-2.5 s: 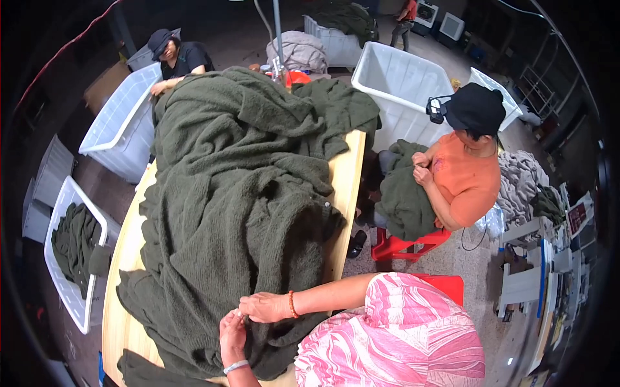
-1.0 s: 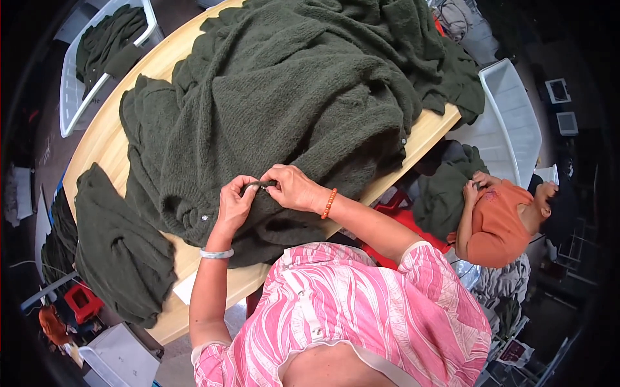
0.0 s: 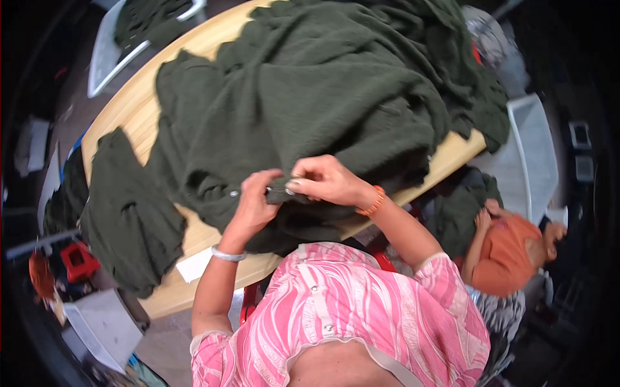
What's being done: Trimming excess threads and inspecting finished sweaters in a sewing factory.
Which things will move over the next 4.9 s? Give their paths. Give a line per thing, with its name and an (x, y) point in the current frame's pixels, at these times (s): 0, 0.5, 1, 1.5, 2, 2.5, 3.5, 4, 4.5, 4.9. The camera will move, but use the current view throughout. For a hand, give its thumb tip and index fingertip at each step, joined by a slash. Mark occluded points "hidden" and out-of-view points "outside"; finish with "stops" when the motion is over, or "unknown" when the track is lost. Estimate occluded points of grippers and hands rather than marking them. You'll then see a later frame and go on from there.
dark green buttoned cardigan: (310, 131) (298, 160) (188, 39) (147, 39) stops
dark green buttoned cardigan: (131, 218) (131, 218) (131, 218) (126, 206) (170, 212) (222, 197) (257, 132) (246, 128) (247, 148) (262, 137)
left hand: (280, 192)/(278, 173) (219, 236)/(209, 199) (130, 223)/(112, 224) (168, 229)/(166, 227) (143, 176)/(125, 168) (142, 213)/(151, 192) (192, 172)/(173, 164) (207, 214)/(204, 202) (195, 233)/(190, 226) (206, 210)/(206, 202)
right hand: (292, 188)/(297, 190) (296, 267)/(270, 254) unknown

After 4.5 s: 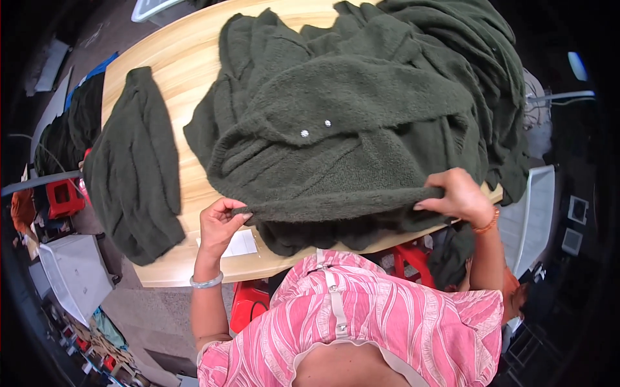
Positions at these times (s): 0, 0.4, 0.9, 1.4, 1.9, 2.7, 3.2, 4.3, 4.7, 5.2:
dark green buttoned cardigan: (344, 145) (352, 136) (354, 139) (359, 141) (356, 143) (370, 142) (367, 138) (360, 137) (362, 136) (363, 132)
left hand: (247, 216)/(242, 206) (270, 194)/(270, 185) (267, 195)/(265, 188) (270, 169)/(267, 163) (254, 162)/(254, 157) (244, 158)/(244, 156) (250, 156)/(252, 153) (265, 175)/(274, 175) (265, 177)/(267, 181) (272, 193)/(274, 178)
right hand: (421, 209)/(431, 192) (338, 189)/(331, 170) (277, 198)/(277, 198) (292, 202)/(291, 190) (286, 202)/(284, 190) (269, 191)/(269, 184) (280, 199)/(279, 192) (284, 187)/(280, 174) (283, 187)/(282, 181) (285, 191)/(285, 179)

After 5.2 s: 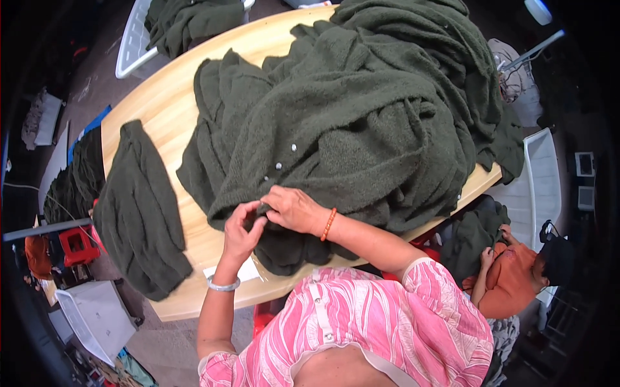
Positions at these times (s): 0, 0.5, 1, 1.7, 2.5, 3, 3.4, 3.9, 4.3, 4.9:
dark green buttoned cardigan: (334, 145) (329, 147) (331, 150) (329, 153) (331, 152) (321, 148) stops
left hand: (260, 219)/(259, 204) (260, 211)/(261, 209) (261, 212)/(263, 212) (244, 220)/(243, 218) (275, 223)/(266, 222) (278, 193)/(277, 191) (287, 196)/(286, 196) (287, 194)/(285, 200) (287, 205)/(285, 200) (274, 203)/(273, 200)
right hand: (270, 214)/(268, 204) (275, 213)/(268, 206) (280, 209)/(274, 207) (284, 213)/(284, 206) (282, 214)/(282, 216) (295, 213)/(293, 210) (295, 209)/(293, 205) (291, 200)/(288, 191) (294, 202)/(290, 194) (290, 201)/(284, 195)

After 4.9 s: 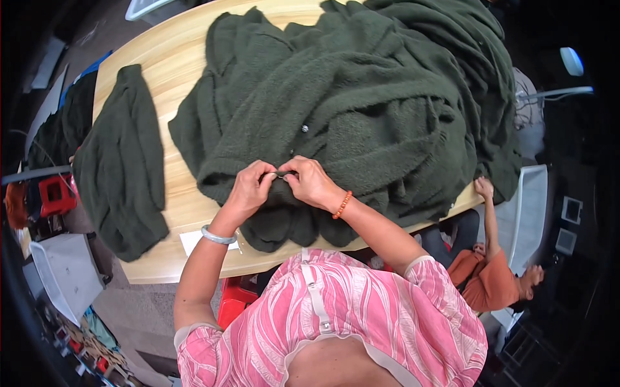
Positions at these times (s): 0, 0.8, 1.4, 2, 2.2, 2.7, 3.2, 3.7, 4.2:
dark green buttoned cardigan: (334, 126) (342, 133) (341, 137) (364, 136) (362, 137) (356, 132) (339, 134) stops
left hand: (272, 175)/(271, 172) (272, 175)/(273, 172) (271, 177)/(277, 174) (256, 179)/(258, 179) (256, 178)/(258, 175) (255, 190)/(258, 189) (271, 183)/(270, 182) stops
right hand: (289, 176)/(284, 168) (285, 179)/(284, 174) (286, 181)/(283, 175) (277, 189)/(279, 189) (273, 188)/(277, 185) (273, 199)/(272, 196) (286, 193)/(289, 186) stops

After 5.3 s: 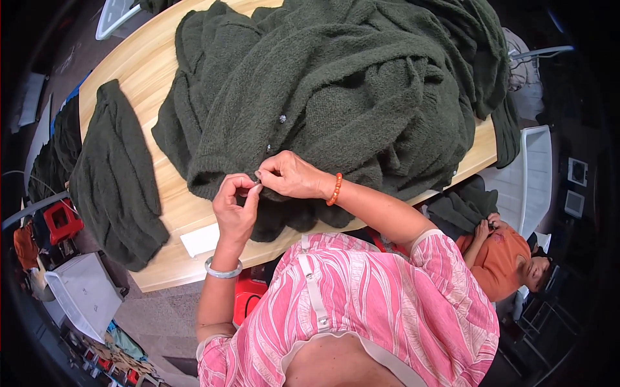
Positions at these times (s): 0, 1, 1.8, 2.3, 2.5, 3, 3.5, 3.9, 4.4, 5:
dark green buttoned cardigan: (318, 111) (327, 104) (320, 100) (324, 102) (322, 102) (322, 108) (325, 104) (328, 103) (318, 109) (316, 105)
left hand: (255, 185)/(249, 184) (267, 183)/(263, 180) (259, 158)/(262, 150) (269, 156)/(269, 158) (267, 159)/(267, 161) (268, 169)/(269, 161) (266, 164)/(269, 157) (261, 174)/(262, 167) (265, 165)/(266, 167) (266, 167)/(267, 169)
right hand: (260, 178)/(269, 183) (276, 164)/(272, 162) (278, 184)/(274, 179) (278, 178)/(278, 168) (276, 173)/(277, 163) (277, 169)/(278, 160) (279, 164)/(278, 151) (272, 175)/(271, 164) (283, 169)/(277, 164) (282, 170)/(278, 166)

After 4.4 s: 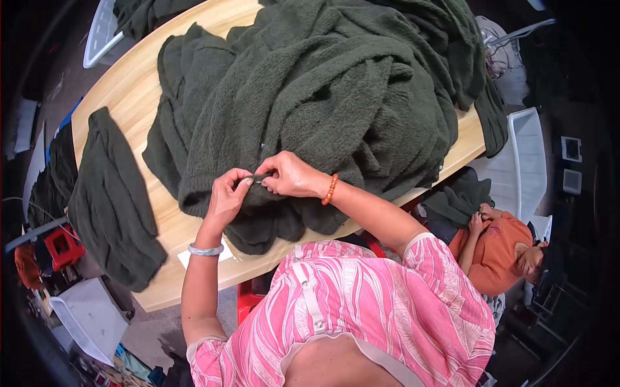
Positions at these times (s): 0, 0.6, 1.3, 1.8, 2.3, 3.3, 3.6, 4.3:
dark green buttoned cardigan: (295, 121) (293, 117) (293, 116) (293, 117) (292, 118) (288, 137) (282, 125) (283, 120)
left hand: (250, 180)/(251, 182) (251, 182)/(252, 184) (250, 186)/(250, 187) (259, 202)/(256, 195) (261, 204)/(254, 205) (264, 169)/(264, 166) (269, 163)/(267, 162) (269, 167)/(267, 166)
right hand: (267, 182)/(261, 178) (266, 183)/(263, 180) (265, 186)/(265, 183) (268, 196)/(267, 191) (262, 188)/(267, 196) (277, 199)/(273, 193) (278, 193)/(277, 188) (282, 180)/(280, 175)

